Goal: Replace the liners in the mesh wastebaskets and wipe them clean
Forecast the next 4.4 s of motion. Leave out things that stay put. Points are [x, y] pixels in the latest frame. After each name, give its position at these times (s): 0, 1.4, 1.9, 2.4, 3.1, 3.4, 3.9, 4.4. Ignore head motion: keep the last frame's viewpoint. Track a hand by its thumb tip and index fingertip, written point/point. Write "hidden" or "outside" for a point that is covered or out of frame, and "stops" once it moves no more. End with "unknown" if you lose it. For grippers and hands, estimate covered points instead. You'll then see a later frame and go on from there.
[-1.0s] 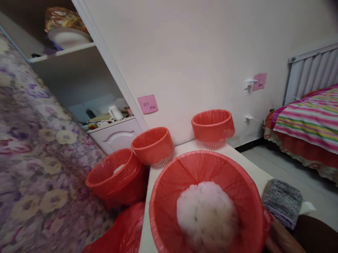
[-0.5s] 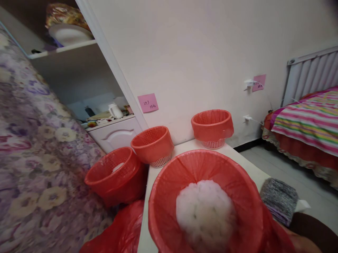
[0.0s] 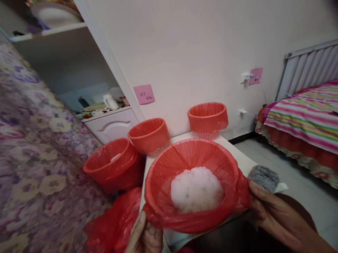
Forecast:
red plastic liner with white waste: [194, 186] [192, 178] [193, 174] [186, 174] [180, 179] [179, 177] [181, 167] [181, 168]
right hand: [248, 188]/[248, 187] [230, 163]/[225, 158] [224, 145]/[219, 145] [215, 137]/[213, 138] [214, 121]/[214, 118] [208, 124]/[208, 121] [222, 119]/[225, 116] [206, 150]/[195, 136]

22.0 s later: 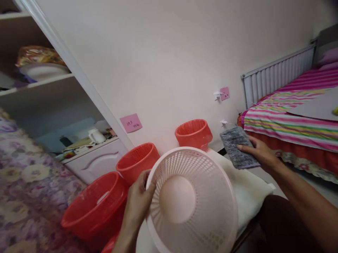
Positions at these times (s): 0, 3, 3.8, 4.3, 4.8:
pale pink mesh wastebasket: [190, 200] [192, 221] [191, 217] [189, 209] [190, 221]
grey cleaning cloth: [239, 147] [185, 195] [225, 186] [202, 246] [197, 197]
left hand: [159, 180]/[158, 172] [173, 228]/[169, 216] [182, 231]/[178, 215] [183, 237]/[182, 213] outside/[179, 244]
right hand: [236, 147]/[234, 141] [195, 194]/[184, 186] [231, 197]/[223, 182] [212, 252]/[205, 245] [204, 206]/[194, 195]

